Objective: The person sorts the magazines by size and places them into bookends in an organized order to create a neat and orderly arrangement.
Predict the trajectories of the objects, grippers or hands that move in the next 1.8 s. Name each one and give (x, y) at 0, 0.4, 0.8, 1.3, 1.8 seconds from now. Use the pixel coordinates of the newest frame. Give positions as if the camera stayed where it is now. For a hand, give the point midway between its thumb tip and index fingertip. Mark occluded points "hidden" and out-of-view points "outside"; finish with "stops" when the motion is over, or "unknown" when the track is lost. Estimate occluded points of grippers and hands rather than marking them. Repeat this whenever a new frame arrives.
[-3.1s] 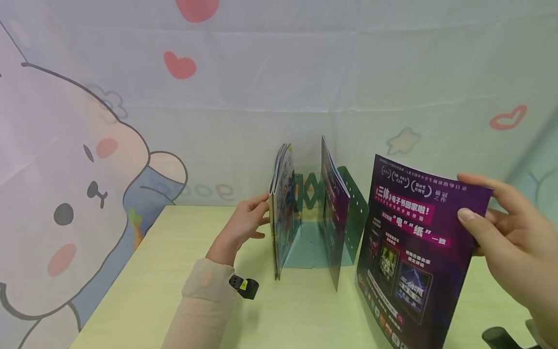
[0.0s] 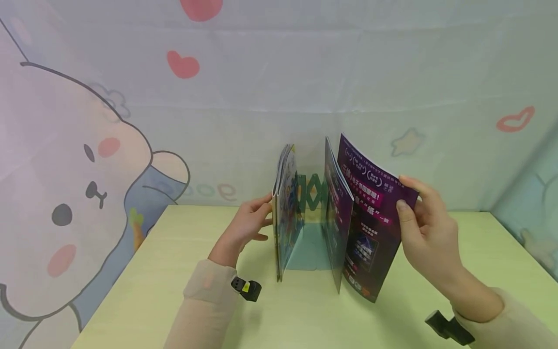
purple magazine: hidden (363, 217) (356, 218) (353, 222) (349, 223)

